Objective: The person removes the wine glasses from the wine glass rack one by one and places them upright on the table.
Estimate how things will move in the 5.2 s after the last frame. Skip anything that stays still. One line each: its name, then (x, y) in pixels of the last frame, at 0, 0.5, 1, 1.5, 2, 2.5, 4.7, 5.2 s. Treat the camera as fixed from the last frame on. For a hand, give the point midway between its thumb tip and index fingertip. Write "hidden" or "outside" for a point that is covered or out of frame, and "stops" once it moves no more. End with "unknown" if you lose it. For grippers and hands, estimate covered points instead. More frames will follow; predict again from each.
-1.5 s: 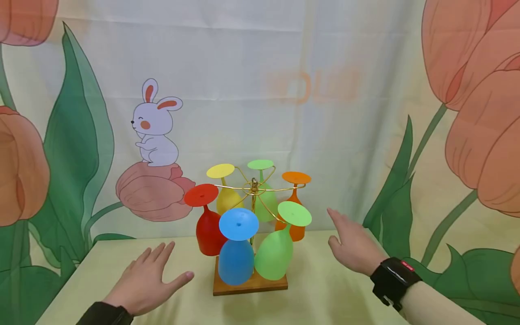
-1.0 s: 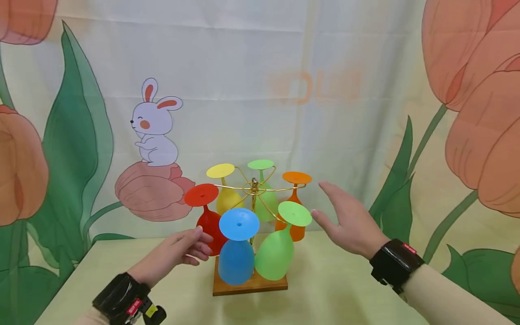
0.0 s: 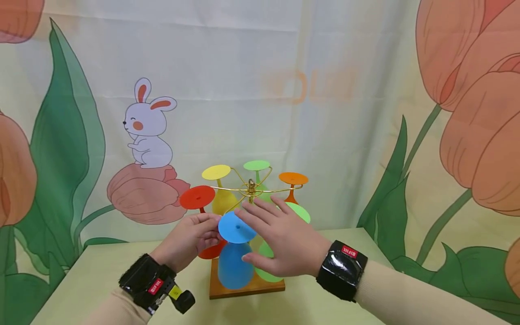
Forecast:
blue plastic wine glass: (235, 258) (234, 259) (237, 265) (233, 250) (245, 246) (246, 270) (251, 295) (247, 292)
left hand: (224, 213) (224, 214) (224, 214) (224, 215) (224, 215) (224, 215) (251, 300) (243, 308)
right hand: (237, 227) (235, 226) (233, 222) (233, 207) (251, 204) (257, 224) unknown

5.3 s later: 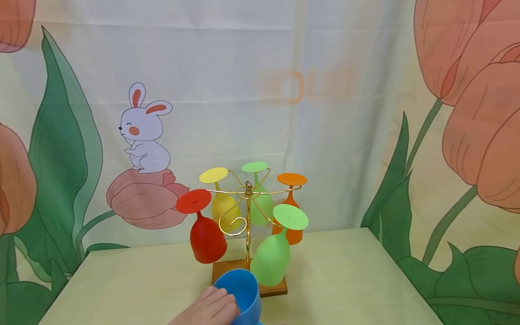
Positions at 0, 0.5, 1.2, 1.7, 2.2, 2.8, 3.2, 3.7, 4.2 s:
blue plastic wine glass: (242, 299) (221, 298) (161, 290) (111, 281) (104, 285) (106, 286) (103, 290) stops
left hand: (241, 314) (224, 305) (172, 288) (129, 273) (123, 276) (124, 280) (132, 266) (205, 238) (241, 226)

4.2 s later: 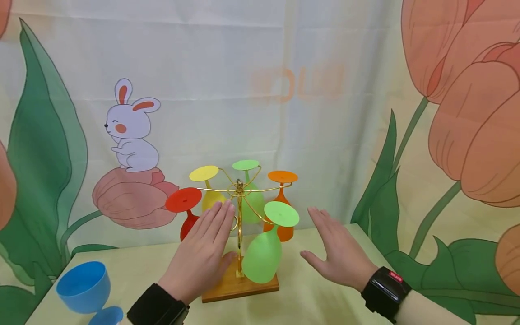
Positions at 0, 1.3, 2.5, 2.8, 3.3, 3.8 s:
green plastic wine glass: (265, 249) (263, 253) (257, 245) (257, 243) (277, 248) (292, 277)
right hand: (294, 223) (279, 215) (268, 203) (268, 200) (286, 205) (302, 229)

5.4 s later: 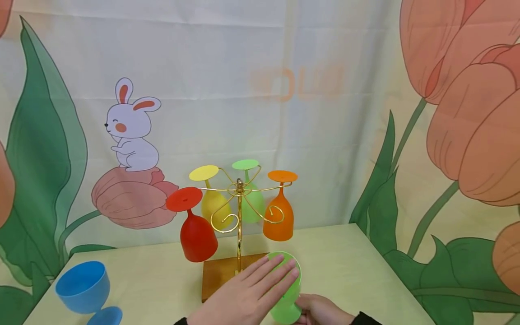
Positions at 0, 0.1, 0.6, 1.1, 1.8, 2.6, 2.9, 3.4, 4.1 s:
green plastic wine glass: (288, 288) (288, 287) (281, 284) (262, 287) (195, 290) (148, 259) (145, 258) (146, 259) (142, 259)
left hand: (282, 286) (281, 287) (270, 289) (253, 294) (198, 297) (158, 253) (155, 247) (156, 248) (156, 236)
right hand: (278, 287) (277, 287) (276, 294) (282, 274) (304, 246) (310, 252) (310, 255) stops

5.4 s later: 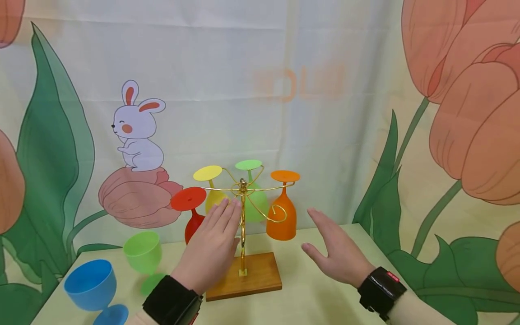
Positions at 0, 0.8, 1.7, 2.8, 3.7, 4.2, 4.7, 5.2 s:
orange plastic wine glass: (282, 212) (282, 212) (283, 217) (271, 212) (301, 207) (301, 252) (281, 287) (275, 286)
right hand: (295, 220) (273, 178) (278, 181) (262, 175) (295, 173) (306, 211) (297, 256) (289, 271)

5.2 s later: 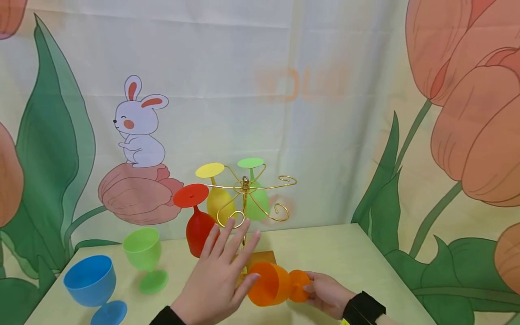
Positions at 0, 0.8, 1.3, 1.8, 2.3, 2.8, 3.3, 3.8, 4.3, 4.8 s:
orange plastic wine glass: (275, 284) (268, 278) (259, 280) (239, 281) (211, 284) (151, 285) (141, 282) (139, 281) stops
left hand: (254, 242) (265, 284) (259, 294) (245, 292) (224, 300) (169, 299) (159, 294) (156, 290) (158, 293) (196, 272)
right hand: (289, 269) (274, 275) (269, 283) (275, 263) (293, 243) (294, 246) stops

